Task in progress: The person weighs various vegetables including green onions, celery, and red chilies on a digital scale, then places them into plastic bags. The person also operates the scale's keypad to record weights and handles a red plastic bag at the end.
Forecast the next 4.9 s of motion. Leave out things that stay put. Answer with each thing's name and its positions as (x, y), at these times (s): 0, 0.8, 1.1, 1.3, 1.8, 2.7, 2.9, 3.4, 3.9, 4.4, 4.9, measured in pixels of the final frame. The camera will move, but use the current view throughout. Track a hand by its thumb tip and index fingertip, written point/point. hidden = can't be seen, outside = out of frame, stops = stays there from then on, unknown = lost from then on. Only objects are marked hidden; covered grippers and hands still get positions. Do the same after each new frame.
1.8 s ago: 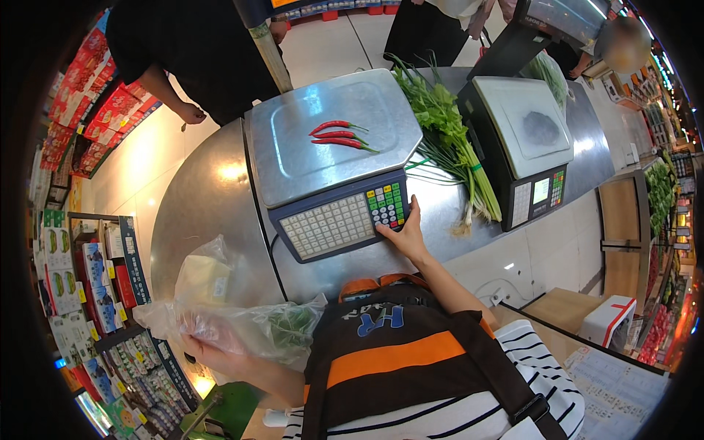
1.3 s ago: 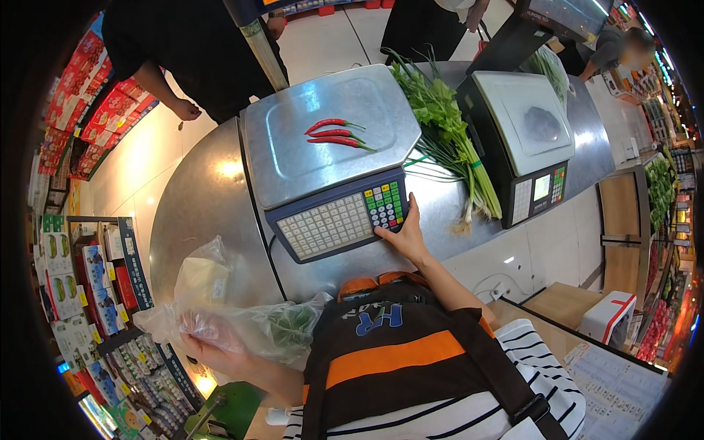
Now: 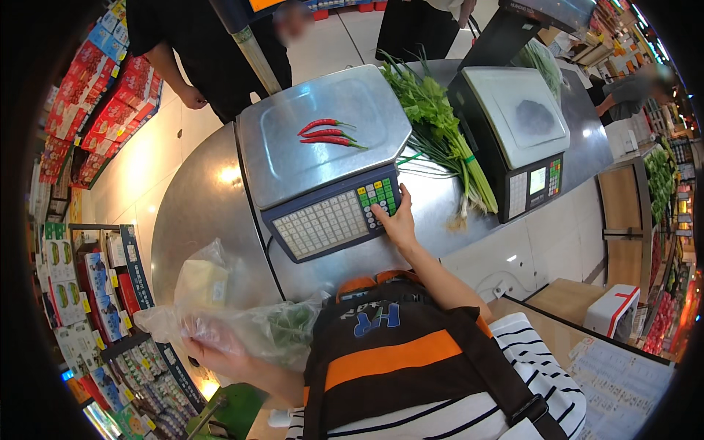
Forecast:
red chili peppers: (326, 133) (326, 133) (326, 133) (326, 133) (326, 133) (326, 133) (326, 133) (326, 133) (326, 133) (326, 133) (313, 236)
clear plastic bag with green vegetables: (262, 328) (262, 328) (264, 330) (259, 328) (262, 330) (267, 312) (266, 324) (264, 339) (270, 344) (297, 336) (305, 344)
white price label: hidden hidden hidden hidden hidden (324, 231) (272, 274) (272, 280) (261, 287) (269, 303) hidden
left hand: (183, 331)/(184, 329) (185, 328)/(187, 327) (187, 331)/(188, 329) (189, 331)/(189, 325) (189, 352)/(182, 338) (244, 394)/(247, 388) (240, 395)/(243, 388) (249, 394)/(252, 385) (266, 410)/(265, 394) (285, 407)/(263, 386) (274, 301)/(252, 271)
right hand: (372, 208)/(402, 187) (367, 214)/(404, 190) (392, 218)/(407, 201) (399, 208)/(401, 197) (400, 168)/(406, 147) (337, 228)/(333, 226) (273, 270)/(272, 270) (277, 279)/(274, 270) (279, 298)/(260, 277) (307, 161)/(298, 124) (323, 247)/(304, 257)

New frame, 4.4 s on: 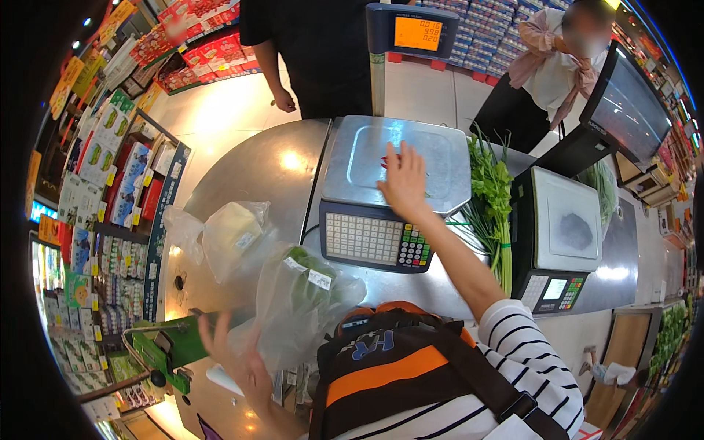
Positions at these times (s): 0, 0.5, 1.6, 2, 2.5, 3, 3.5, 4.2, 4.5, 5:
red chili peppers: (387, 163) (365, 230) hidden hidden hidden hidden hidden hidden hidden hidden
clear plastic bag with green vegetables: (299, 302) (308, 307) (215, 279) (228, 306) (236, 308) (238, 307) (236, 308) (235, 296) (238, 292) (240, 283)
banded bunch of thin green onions: (480, 225) (480, 225) (480, 225) (480, 225) (477, 234) (522, 217) (363, 138) (383, 145) stops
left hand: (251, 350)/(243, 326) (307, 259)/(304, 229) (138, 300)/(133, 284) (167, 312)/(162, 302) (169, 311)/(176, 324) (175, 320)/(170, 308) (180, 320)/(173, 304) (181, 286)/(175, 269) (180, 277)/(174, 260) (184, 264)/(178, 249)
right hand: (378, 182)/(386, 150) (366, 242)/(346, 244) (488, 239)/(509, 223) (489, 258)/(502, 246) (484, 254)/(497, 243) (493, 246)/(508, 233) (384, 153)/(382, 129) (379, 198)/(385, 178) (446, 244)/(448, 242) (405, 259)/(444, 251)

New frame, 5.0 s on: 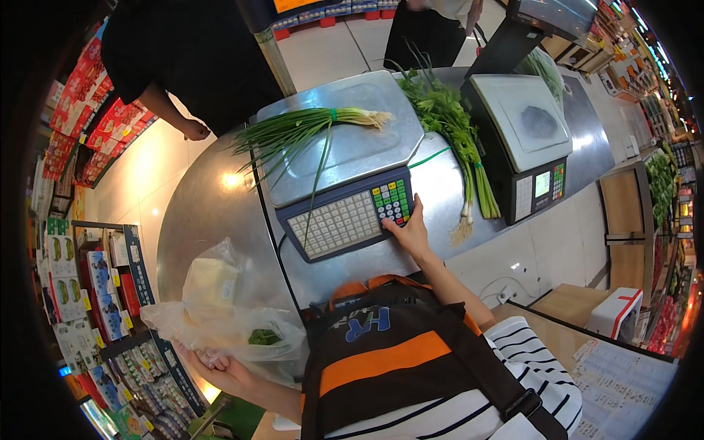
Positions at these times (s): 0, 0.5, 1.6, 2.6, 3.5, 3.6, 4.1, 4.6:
clear plastic bag with green vegetables: (248, 335) (248, 335) (245, 334) (290, 336) (292, 355) (292, 347) (300, 333) (299, 338)
white price label: hidden hidden hidden (421, 155) (244, 289) (247, 289) (264, 298) (270, 307)
left hand: (189, 352)/(176, 340) (189, 346)/(175, 336) (188, 354)/(173, 339) (302, 433)/(299, 428) (323, 396)/(316, 370) (295, 371)/(289, 345) (251, 330)/(245, 303) (253, 333)/(249, 305)
right hand: (385, 221)/(419, 195) (388, 211)/(414, 193) (406, 218)/(418, 201) (425, 158)/(428, 155) (240, 281)/(243, 292) (243, 282)/(246, 291) (255, 294)/(261, 293) (274, 309)/(263, 298)

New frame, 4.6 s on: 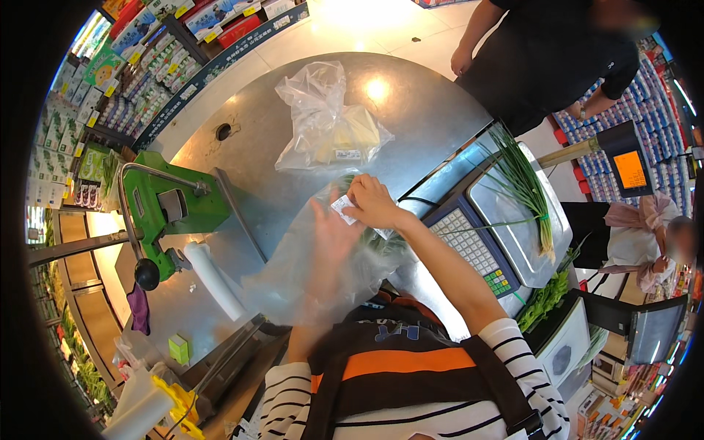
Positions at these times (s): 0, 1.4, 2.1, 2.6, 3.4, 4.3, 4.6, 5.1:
clear plastic bag with green vegetables: (330, 253) (406, 285) (397, 300) (419, 224) (396, 194) (362, 187) (336, 194) (348, 172)
tied plastic bag with pale yellow produce: (342, 136) (342, 136) (342, 136) (347, 133) (286, 87) (299, 97) stops
banded bunch of thin green onions: (527, 187) (551, 261) (461, 298) (434, 214) (407, 184) (378, 193) (342, 202) (361, 178)
long garlic sprouts with white roots: (525, 319) (525, 319) (525, 319) (525, 319) (525, 319) (525, 319) (525, 319) (558, 317)
left hand: (312, 200)/(341, 185) (470, 189)/(452, 187) (500, 252)/(499, 254) (343, 131)/(330, 123) (269, 73)/(272, 74) (265, 151)/(264, 134) (252, 131)/(243, 114) (236, 120)/(235, 102)
right hand: (347, 214)/(351, 197) (550, 286)/(541, 255) (416, 294)/(407, 283) (394, 207)/(375, 215) (368, 184)/(351, 187) (399, 223)/(401, 215) (500, 323)/(511, 326) (529, 331)/(526, 330)

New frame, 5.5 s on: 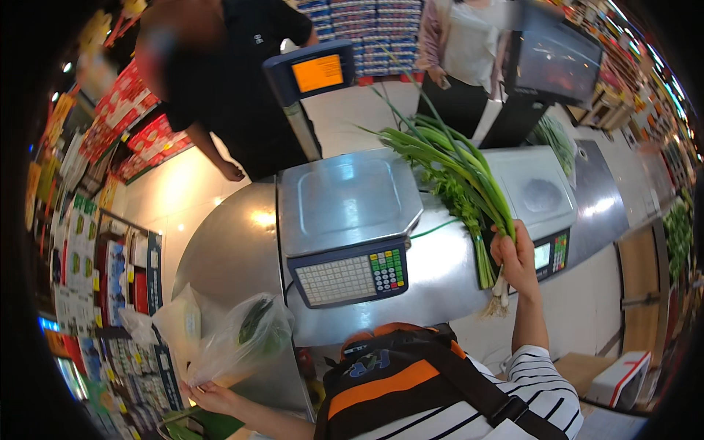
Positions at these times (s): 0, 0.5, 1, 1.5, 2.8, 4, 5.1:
clear plastic bag with green vegetables: (244, 335) (252, 350) (256, 351) (261, 359) (252, 335) (255, 334) (262, 347)
banded bunch of thin green onions: (253, 322) (268, 341) (273, 346) (276, 355) (274, 329) (277, 328) (274, 341)
long garlic sprouts with white roots: (471, 165) (301, 187) (337, 189) (341, 185) stops
leafy celery bunch: (460, 203) (460, 203) (460, 203) (460, 186) (454, 194) stops
left hand: (190, 385)/(179, 379) (202, 396)/(192, 391) (208, 401)/(197, 397) (209, 405)/(200, 401) (184, 341)/(178, 333) (184, 338)/(183, 330) (210, 382)/(203, 370)
right hand: (503, 234)/(494, 230) (378, 192)/(372, 193) (396, 182)/(396, 175) (445, 174)/(444, 169) (383, 289)/(419, 266) (382, 278)/(415, 259) (417, 232)/(424, 214)

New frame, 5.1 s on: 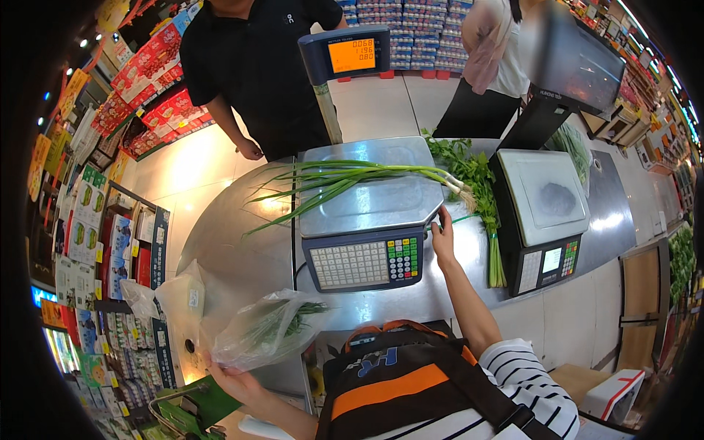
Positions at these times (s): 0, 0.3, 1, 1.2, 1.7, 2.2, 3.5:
clear plastic bag with green vegetables: (267, 329) (271, 345) (285, 346) (285, 346) (282, 351) (279, 346) (274, 355)
banded bunch of thin green onions: (280, 323) (281, 339) (288, 338) (290, 337) (281, 344) (283, 336) (276, 342)
long garlic sprouts with white roots: (366, 174) (366, 174) (366, 174) (366, 174) (366, 174) (366, 174) (337, 228)
white price label: hidden (433, 220) (331, 256) (287, 304) (280, 323) (271, 322) (270, 328)
left hand: (209, 361)/(203, 348) (221, 392)/(213, 383) (297, 414)/(293, 411) (300, 410)/(295, 411) (304, 411)/(296, 411) (303, 409)/(279, 400) (308, 214)/(304, 208)
right hand: (433, 225)/(441, 207) (430, 224)/(436, 210) (335, 255)/(329, 252) (282, 300)/(279, 296) (284, 326)/(273, 316) (287, 312)/(267, 292) (340, 267)/(329, 224)

